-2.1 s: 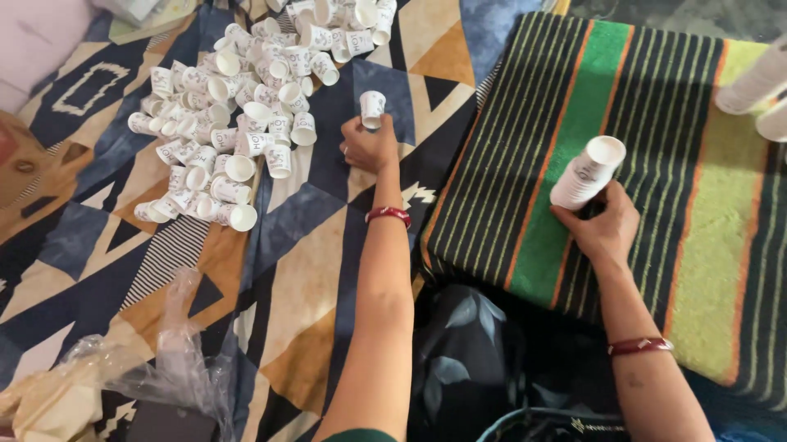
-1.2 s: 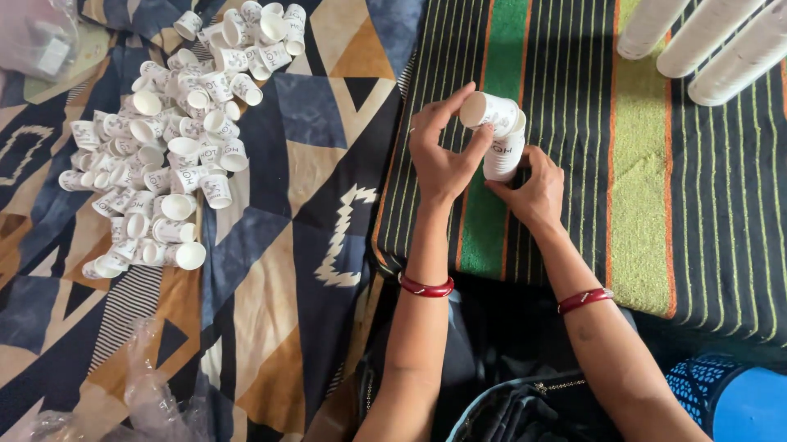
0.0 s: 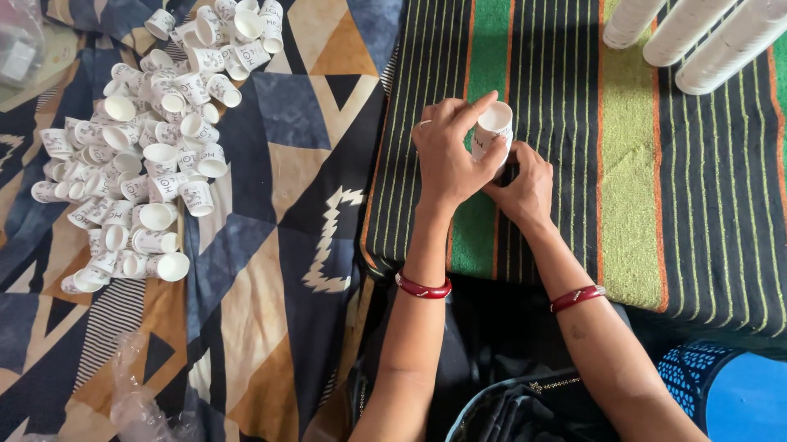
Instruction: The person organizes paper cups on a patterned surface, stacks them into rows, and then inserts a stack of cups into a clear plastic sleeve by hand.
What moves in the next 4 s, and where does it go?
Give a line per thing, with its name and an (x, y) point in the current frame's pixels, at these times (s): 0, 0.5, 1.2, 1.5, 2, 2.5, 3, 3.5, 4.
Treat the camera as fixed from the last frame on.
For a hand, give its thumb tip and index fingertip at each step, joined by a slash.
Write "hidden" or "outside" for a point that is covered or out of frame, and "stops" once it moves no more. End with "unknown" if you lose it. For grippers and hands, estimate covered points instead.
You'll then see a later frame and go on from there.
white printed paper cup: (197, 198) (197, 198) (196, 197) (196, 197) (198, 118) (458, 94) (489, 104) (496, 114) (495, 119)
left hand: (501, 138)/(493, 94) (504, 139)/(495, 96) (226, 174)/(175, 175) (223, 203)/(181, 208) (215, 120)/(178, 117) (463, 108)/(432, 78) (498, 121)/(478, 78) (502, 130)/(492, 86) (501, 135)/(491, 92)
right hand: (480, 178)/(503, 152) (483, 178)/(505, 153) (489, 189)/(514, 164) (488, 191)/(512, 163) (487, 190)/(513, 167) (483, 185)/(508, 160) (475, 180)/(501, 156) (477, 177)/(503, 150) (475, 177)/(504, 156)

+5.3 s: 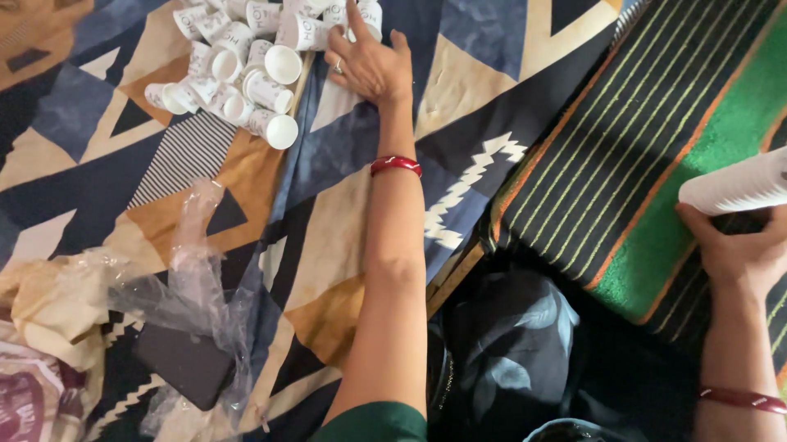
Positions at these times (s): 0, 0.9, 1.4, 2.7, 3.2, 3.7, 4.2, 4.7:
white printed paper cup: (366, 20) (404, 18) (591, 48) outside outside outside stops
left hand: (393, 34)/(347, 4) (415, 29)/(384, 5) (598, 56)/(566, 30) (781, 158)/outside outside (713, 123)/(716, 64) outside outside
right hand: (681, 212)/(736, 192) (666, 183)/(724, 167) (664, 182)/(724, 167) (671, 185)/(730, 168) (674, 187)/(733, 174) (656, 195)/(708, 185) (663, 194)/(716, 178) (658, 188)/(711, 175)

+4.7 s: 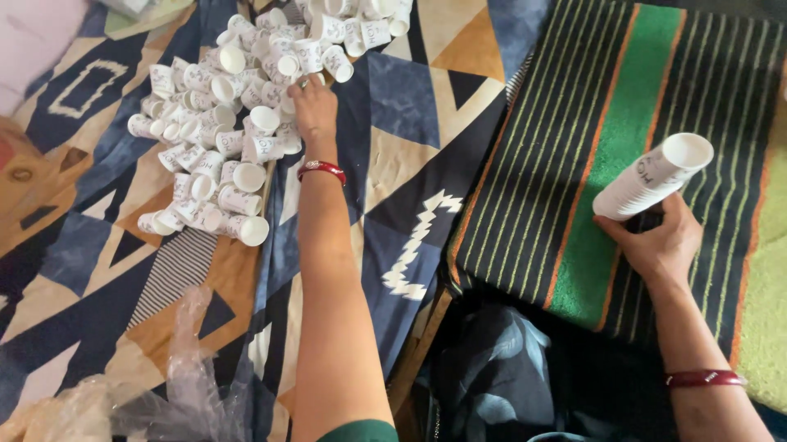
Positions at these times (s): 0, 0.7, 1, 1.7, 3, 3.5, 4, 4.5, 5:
white printed paper cup: (310, 86) (507, 83) (681, 135) (724, 170) (689, 160) (689, 160) (689, 160) (689, 160) hidden
white printed paper cup: (289, 138) (289, 138) (289, 138) (289, 138) (287, 128) (285, 129) (352, 97) (627, 89) (695, 112)
left hand: (317, 94)/(311, 89) (499, 87)/(479, 57) (636, 139)/(604, 100) (677, 178)/(666, 133) (313, 136)/(284, 125) (291, 142)/(268, 132) (357, 103)/(327, 100) (624, 100)/(612, 50) (713, 132)/(702, 79)
right hand: (601, 218)/(641, 199) (594, 220)/(633, 198) (598, 222)/(636, 196) (596, 218)/(636, 193) (604, 223)/(644, 205) (598, 216)/(635, 194) (592, 216)/(631, 193) (594, 212)/(636, 182) (595, 209)/(639, 178)

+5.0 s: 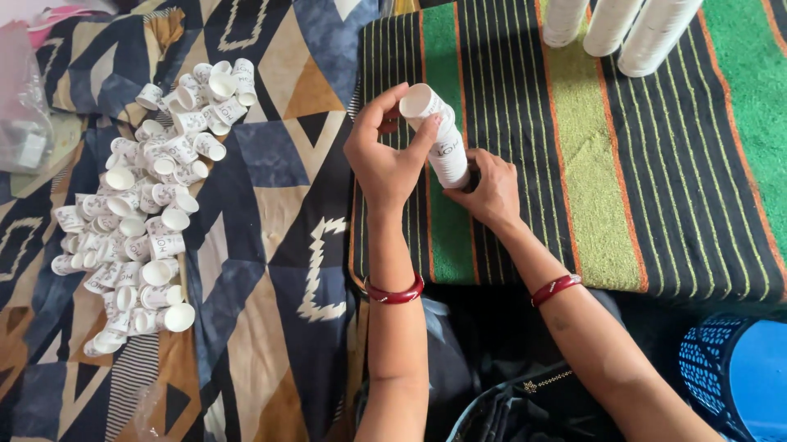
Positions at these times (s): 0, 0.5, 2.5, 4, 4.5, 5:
white printed paper cup: (423, 108) (423, 117) hidden (462, 143) stops
clear plastic sleeve: (148, 414) (148, 414) (148, 414) (124, 258) (332, 184) (433, 204)
left hand: (434, 118)/(404, 88) (437, 127)/(408, 97) (292, 202)/(269, 197) (113, 235)/(112, 242) (297, 187)/(311, 183) (412, 222)/(417, 216)
right hand: (447, 194)/(464, 158) (447, 197)/(463, 160) (483, 205)/(491, 188) (459, 213)/(485, 184) (498, 198)/(550, 135) (486, 204)/(533, 158)

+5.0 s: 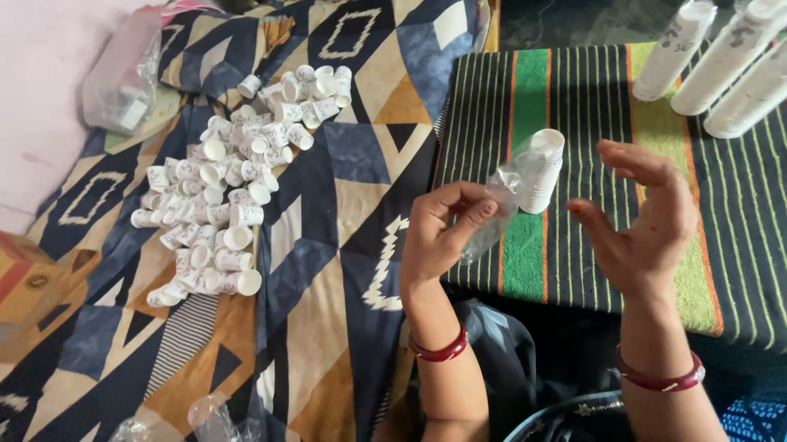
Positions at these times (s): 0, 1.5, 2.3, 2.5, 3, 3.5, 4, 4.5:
clear plastic sleeve: (502, 196) (459, 187) (468, 222) (463, 221) (467, 233) (492, 276) (551, 284) (435, 235)
left hand: (489, 203)/(493, 200) (504, 176)/(513, 165) (552, 181)/(555, 159) (527, 168)/(526, 149) (514, 162)/(516, 146) (551, 184)/(556, 161) (555, 196)/(557, 196) (488, 155)/(492, 156)
right hand: (566, 193)/(615, 156) (612, 163)/(608, 152) (592, 175)/(600, 151) (598, 164)/(599, 142) (567, 151)/(568, 146) (586, 186)/(575, 153) (623, 157)/(623, 117) (557, 162)/(553, 138)

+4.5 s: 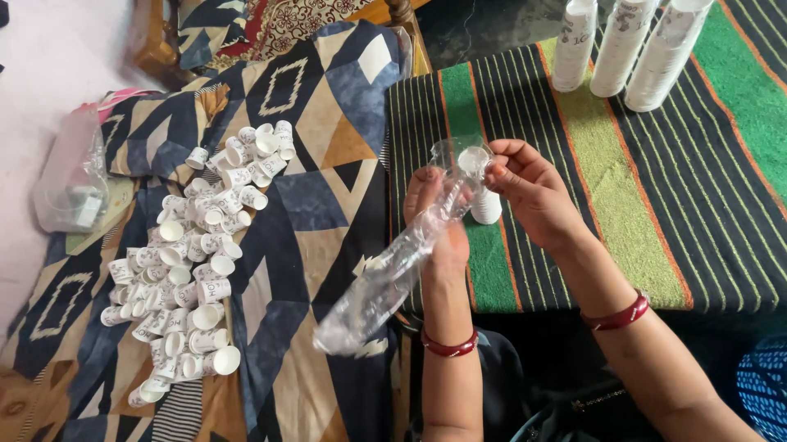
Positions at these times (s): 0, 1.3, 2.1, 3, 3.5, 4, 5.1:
clear plastic sleeve: (400, 258) (395, 181) (399, 169) (427, 156) (436, 149) (430, 146) (460, 148)
left hand: (435, 174)/(440, 173) (436, 172)/(439, 173) (440, 169)/(442, 173) (446, 180)/(449, 184) (448, 178)/(451, 187) (445, 206)/(427, 146) (481, 216)/(475, 190)
right hand: (501, 169)/(494, 148) (497, 171)/(492, 166) (495, 169)/(489, 176) (499, 167)/(497, 165) (463, 202)/(472, 157) (468, 208)/(474, 167) (476, 208)/(478, 164)

